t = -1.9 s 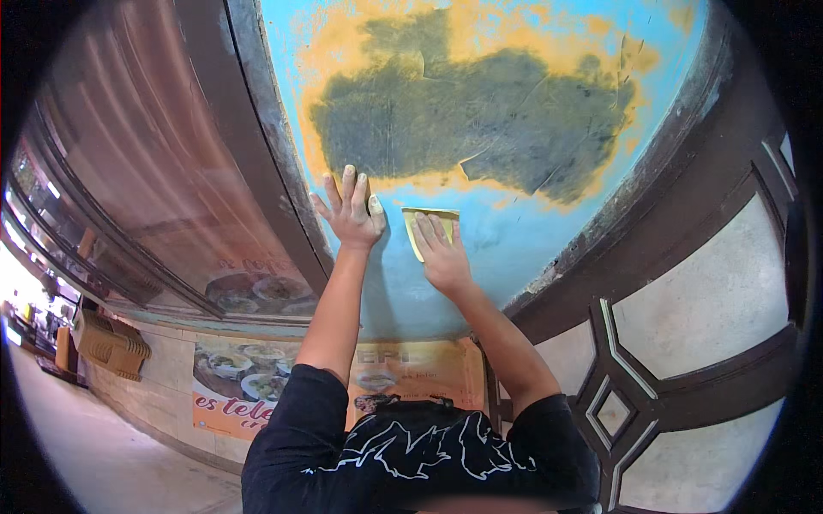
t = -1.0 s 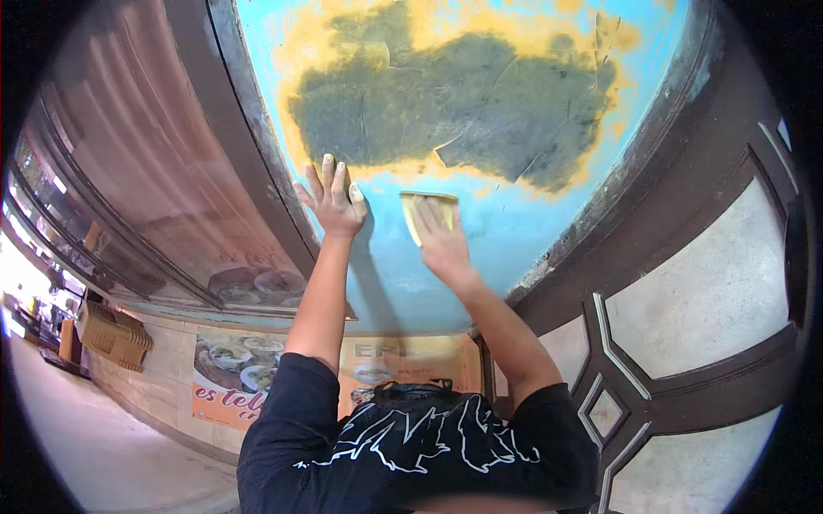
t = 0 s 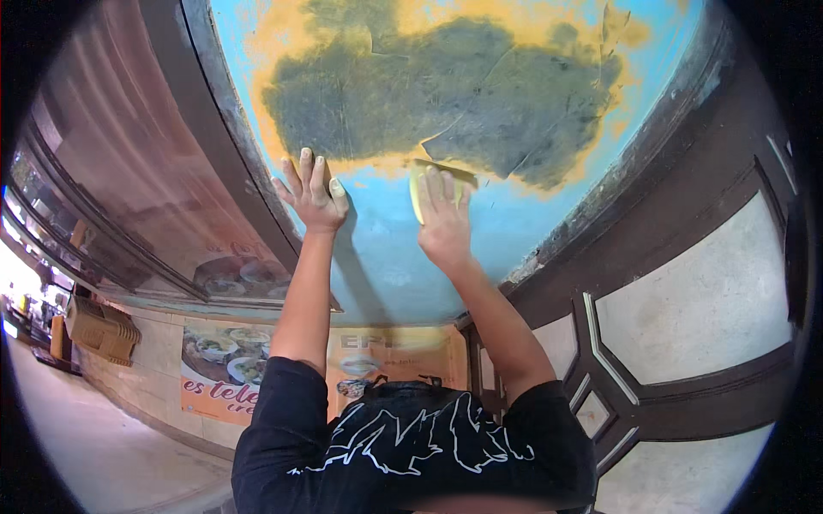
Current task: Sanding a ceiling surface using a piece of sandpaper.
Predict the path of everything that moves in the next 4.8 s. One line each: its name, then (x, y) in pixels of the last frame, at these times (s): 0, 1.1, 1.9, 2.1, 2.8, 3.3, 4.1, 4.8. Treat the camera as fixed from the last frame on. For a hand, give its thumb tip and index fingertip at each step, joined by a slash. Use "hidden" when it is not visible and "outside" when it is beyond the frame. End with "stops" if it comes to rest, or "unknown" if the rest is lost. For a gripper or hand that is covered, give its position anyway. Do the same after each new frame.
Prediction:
yellow sandpaper sheet: (441, 188) (429, 209) (425, 212) (451, 185) (427, 212) (447, 211) (446, 206) (459, 189)
right hand: (429, 215)/(423, 178) (433, 234)/(418, 202) (425, 237)/(413, 205) (439, 215)/(432, 179) (427, 234)/(416, 205) (441, 235)/(432, 203) (439, 225)/(432, 195) (447, 213)/(443, 181)

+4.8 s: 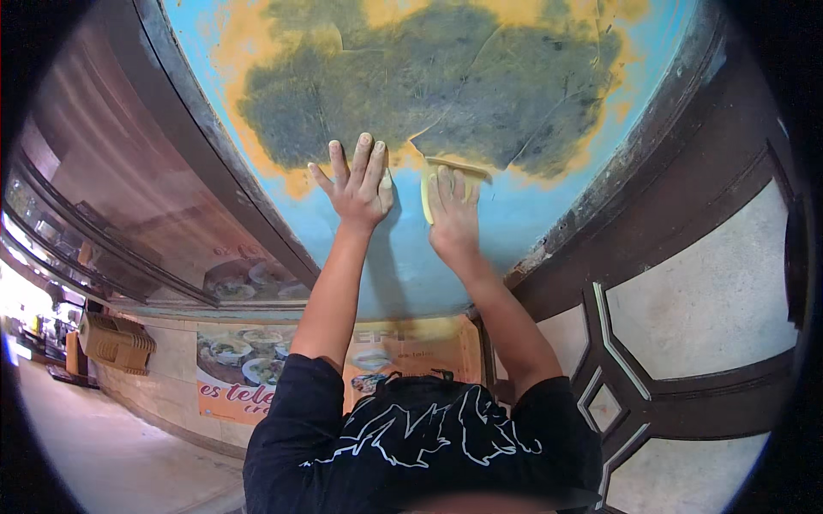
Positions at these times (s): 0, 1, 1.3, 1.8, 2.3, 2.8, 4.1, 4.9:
yellow sandpaper sheet: (451, 186) (428, 218) (455, 192) (448, 199) (441, 207) (440, 207) (436, 209) (449, 199)
right hand: (440, 213)/(433, 179) (427, 238)/(415, 207) (440, 220)/(433, 184) (439, 225)/(432, 188) (432, 235)/(422, 199) (430, 236)/(422, 201) (427, 231)/(419, 198) (442, 229)/(425, 193)

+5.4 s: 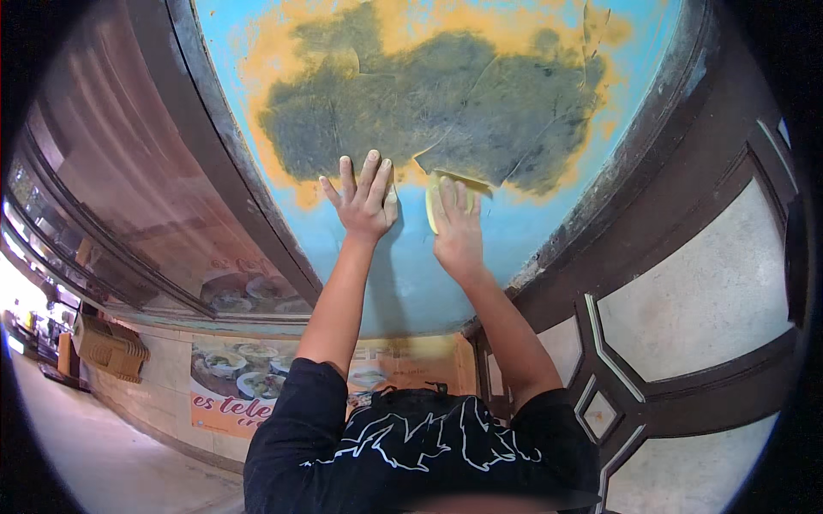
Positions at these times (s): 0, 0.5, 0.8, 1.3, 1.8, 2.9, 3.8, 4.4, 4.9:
yellow sandpaper sheet: (454, 199) (456, 200) (445, 202) (449, 196) (451, 198) (436, 227) (441, 215) (440, 220) (460, 203)
right hand: (442, 224)/(436, 189) (438, 228)/(434, 191) (435, 227)/(425, 189) (431, 225)/(427, 190) (439, 224)/(433, 188) (429, 249)/(419, 218) (431, 236)/(426, 206) (429, 240)/(422, 212) (444, 226)/(439, 193)

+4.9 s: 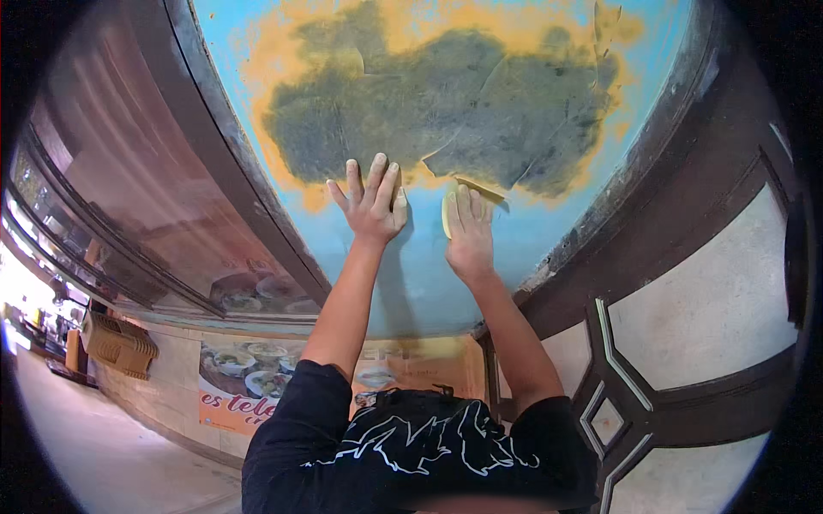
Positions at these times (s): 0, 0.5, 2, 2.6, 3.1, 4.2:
yellow sandpaper sheet: (469, 207) (464, 212) (472, 201) (470, 213) (449, 224) (469, 213)
right hand: (453, 231)/(449, 196) (450, 234)/(445, 201) (455, 224)/(452, 192) (457, 237)/(450, 204) (441, 246)/(433, 214) (452, 235)/(448, 201)

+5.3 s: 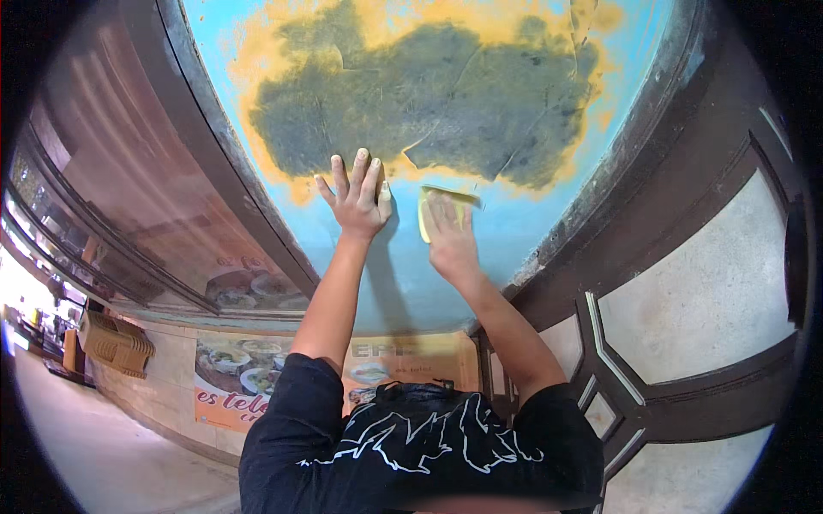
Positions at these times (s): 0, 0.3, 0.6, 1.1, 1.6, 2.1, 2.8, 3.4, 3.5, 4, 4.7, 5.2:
yellow sandpaper sheet: (446, 212) (480, 198) (486, 214) (517, 204) (528, 201) (520, 213) (532, 202) (526, 215) (535, 202) (533, 201) (520, 204) (526, 199)
left hand: (382, 181)/(375, 158) (393, 187)/(381, 162) (445, 205)/(444, 178) (453, 195)/(448, 172) (459, 194)/(453, 171) (462, 191)/(456, 170) (459, 191)/(454, 170) (461, 191)/(455, 171) (460, 192)/(454, 171) (456, 191)/(450, 170) (451, 191)/(446, 171) (450, 191)/(442, 170)
right hand: (435, 235)/(427, 203) (469, 222)/(463, 188) (476, 237)/(469, 207) (505, 227)/(504, 194) (516, 224)/(514, 194) (511, 232)/(505, 205) (520, 226)/(520, 195) (516, 236)/(513, 206) (522, 225)/(521, 194) (517, 225)/(520, 194) (506, 231)/(503, 199) (512, 221)/(512, 190)

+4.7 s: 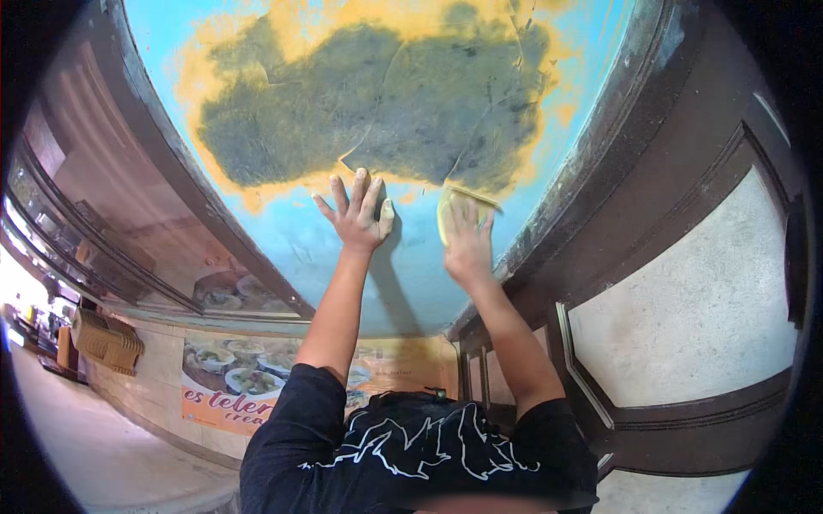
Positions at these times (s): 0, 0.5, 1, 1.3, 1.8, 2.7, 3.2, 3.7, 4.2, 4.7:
yellow sandpaper sheet: (467, 212) (473, 206) (462, 215) (469, 207) (476, 203) (485, 205) (475, 217) (469, 228) (469, 221) (499, 210)
left hand: (386, 200)/(378, 178) (384, 199)/(373, 177) (383, 200)/(375, 177) (382, 201)/(371, 179) (385, 208)/(374, 183) (433, 197)/(433, 174) (435, 196)/(433, 173) (423, 197)/(423, 174) (415, 200)/(420, 176) (418, 205)/(423, 179)
right hand: (450, 241)/(447, 207) (457, 231)/(456, 197) (450, 241)/(444, 208) (451, 235)/(449, 201) (462, 230)/(458, 196) (471, 229)/(470, 195) (462, 238)/(460, 207) (460, 247)/(456, 218) (457, 241)/(455, 209) (478, 236)/(481, 202)

